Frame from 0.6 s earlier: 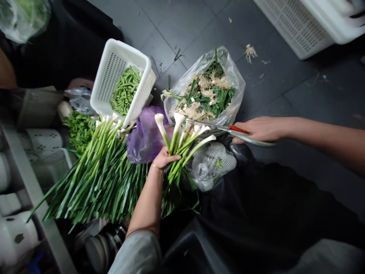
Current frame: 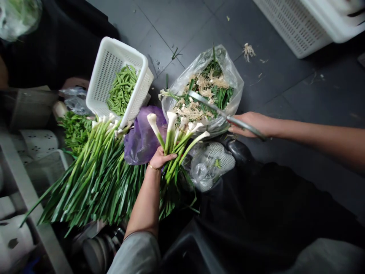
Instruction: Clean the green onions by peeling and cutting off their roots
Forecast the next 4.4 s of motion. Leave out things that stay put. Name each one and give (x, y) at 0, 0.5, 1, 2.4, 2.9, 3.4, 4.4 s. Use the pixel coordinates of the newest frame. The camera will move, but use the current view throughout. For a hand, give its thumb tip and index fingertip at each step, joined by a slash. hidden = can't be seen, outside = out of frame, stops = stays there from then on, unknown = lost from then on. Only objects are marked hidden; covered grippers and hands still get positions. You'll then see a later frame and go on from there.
red and grey handled scissors: (224, 115) (229, 132) (246, 127) hidden hidden (229, 138) (231, 138)
bunch of green onions: (171, 156) (170, 158) (174, 157) (157, 165) (163, 163) (167, 163) (164, 162)
left hand: (177, 157)/(178, 145) (174, 161)/(176, 149) (181, 163)/(181, 158) (158, 167)/(166, 159) (171, 170)/(173, 161) (174, 169)/(175, 163) (171, 167)/(173, 159)
right hand: (231, 130)/(235, 130) (241, 143)/(240, 140) (264, 139)/(262, 133) unknown

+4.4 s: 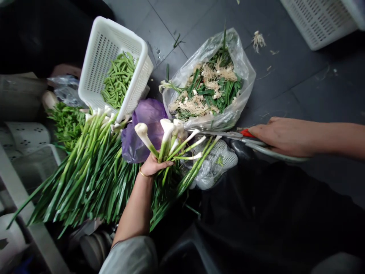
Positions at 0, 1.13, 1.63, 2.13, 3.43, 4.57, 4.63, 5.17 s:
red and grey handled scissors: (240, 135) (245, 120) (260, 128) outside (250, 233) hidden hidden hidden
bunch of green onions: (165, 160) (186, 149) (186, 162) (102, 254) outside hidden hidden hidden
left hand: (174, 165)/(175, 156) (195, 151)/(189, 134) (204, 155)/(201, 140) (106, 264)/(97, 221) outside unknown
right hand: (255, 146)/(252, 143) (238, 135)/(238, 137) (254, 143)/(252, 143) (355, 207)/(333, 181) (229, 244)/(237, 226) outside unknown

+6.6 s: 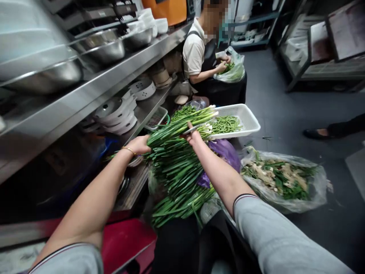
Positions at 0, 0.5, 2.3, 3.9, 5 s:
red and grey handled scissors: (194, 129) (214, 164) (166, 167) hidden (342, 216)
bunch of green onions: (174, 129) (173, 125) (179, 138) stops
handful of green leaf tips: hidden hidden (144, 159) (282, 200) (280, 185)
left hand: (149, 149)/(151, 143) (148, 130)/(149, 127) (147, 160)/(143, 162) (267, 202)/(265, 200) (284, 206)/(279, 197)
right hand: (187, 122)/(187, 126) (205, 172)/(211, 176) (162, 173)/(168, 175) unknown

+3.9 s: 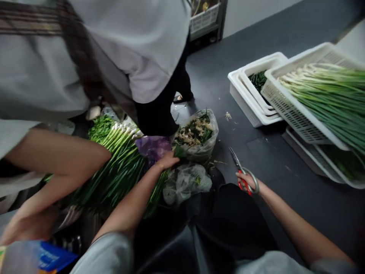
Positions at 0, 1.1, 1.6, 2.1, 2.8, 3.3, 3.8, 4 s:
red and grey handled scissors: hidden (228, 132) (224, 129) (217, 139) (208, 155) (206, 158) (203, 159) (202, 158)
handful of green leaf tips: (180, 153) (195, 137) stops
left hand: (178, 160)/(179, 159) (204, 149)/(202, 144) (153, 162)/(157, 153) (140, 173)/(142, 162) (166, 174)/(160, 167) (169, 170)/(161, 168) (167, 170)/(161, 167) (162, 170)/(158, 167)

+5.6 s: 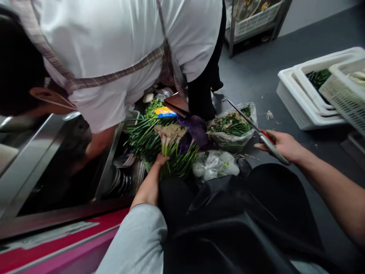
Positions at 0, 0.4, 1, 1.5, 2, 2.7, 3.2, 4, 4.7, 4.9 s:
red and grey handled scissors: (260, 133) (214, 150) (235, 87) (229, 125) (262, 137) (253, 142) (251, 142) (249, 141) (256, 137) (251, 140)
bunch of green onions: (172, 155) (165, 155) (176, 140) (183, 160) (213, 144) stops
left hand: (169, 158)/(168, 153) (164, 164)/(163, 159) (188, 147)/(184, 128) (185, 160)/(191, 148) (216, 139)/(220, 136) (218, 139)/(220, 140) (221, 139)/(223, 141) stops
right hand: (253, 146)/(259, 141) (200, 166)/(204, 158) (189, 119)/(185, 101) (211, 138)/(212, 133) (258, 140)/(265, 144) (249, 142)/(254, 149) unknown

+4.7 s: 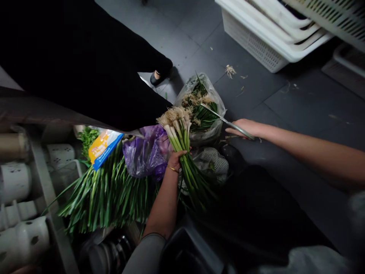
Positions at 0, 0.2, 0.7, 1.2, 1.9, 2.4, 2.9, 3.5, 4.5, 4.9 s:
red and grey handled scissors: (227, 123) (222, 132) (221, 134) (221, 133) (221, 131) (223, 128) (216, 128) (217, 142) (218, 136) (218, 133)
bunch of green onions: (185, 156) (184, 156) (185, 157) (185, 157) (186, 158) (185, 159) (189, 158) (189, 160) stops
right hand: (224, 131)/(233, 136) (222, 139)/(230, 140) (221, 139)/(227, 138) (215, 138)/(222, 145) (218, 138)/(227, 136) (222, 136)/(230, 140) (220, 131)/(225, 132) (219, 150)/(225, 151) unknown

